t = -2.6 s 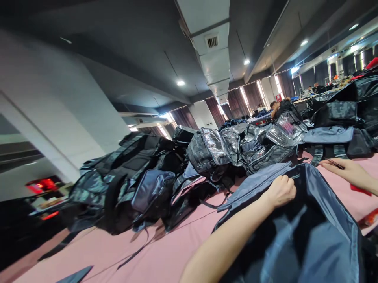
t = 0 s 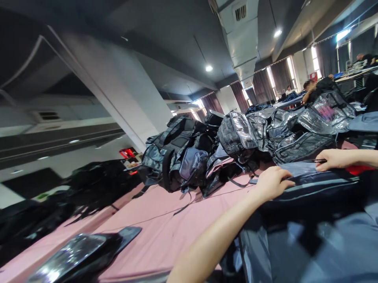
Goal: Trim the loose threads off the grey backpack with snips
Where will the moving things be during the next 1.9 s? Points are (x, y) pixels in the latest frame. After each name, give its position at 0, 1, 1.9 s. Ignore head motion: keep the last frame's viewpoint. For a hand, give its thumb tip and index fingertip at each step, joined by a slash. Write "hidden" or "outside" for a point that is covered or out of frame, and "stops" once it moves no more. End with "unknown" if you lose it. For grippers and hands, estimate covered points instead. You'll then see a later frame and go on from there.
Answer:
red-handled thread snips: (328, 162) hidden (307, 175)
left hand: (295, 184)/(292, 179) (290, 175)/(290, 180) (293, 182)/(294, 187)
right hand: (316, 170)/(324, 170) (318, 162)/(310, 166) (308, 173)/(307, 174)

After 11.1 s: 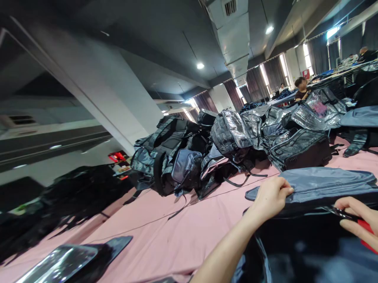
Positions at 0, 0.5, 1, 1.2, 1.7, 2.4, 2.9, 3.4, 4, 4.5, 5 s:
grey backpack: (310, 224) (314, 219) (295, 192) (301, 214) (302, 218) (303, 215) (303, 216) (304, 215) (304, 214) (301, 212) (296, 212)
red-handled thread snips: hidden (348, 230) (340, 253) (353, 275) (341, 265) outside outside outside outside (337, 266) (327, 260)
left hand: (291, 187)/(291, 194) (262, 194)/(272, 191) (261, 224)/(276, 209) (279, 260)/(289, 245) outside/(308, 275) (302, 257)/(318, 281) (303, 259)/outside (305, 259)/(318, 275) (302, 261)/outside (298, 261)/(307, 282) (299, 264)/(309, 281)

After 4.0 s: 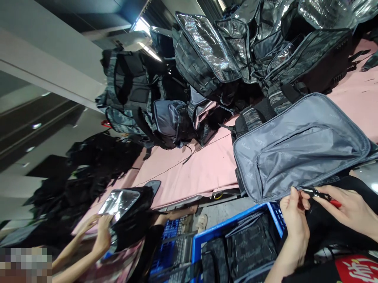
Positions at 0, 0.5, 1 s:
grey backpack: (300, 147) (296, 146) (291, 146)
red-handled thread snips: (322, 196) (327, 186) (318, 182)
left hand: (293, 187)/(305, 197) (289, 187)/(294, 197) (290, 189)/(297, 196)
right hand: (320, 199)/(315, 194) (329, 191)/(320, 182) (318, 184)/(313, 178)

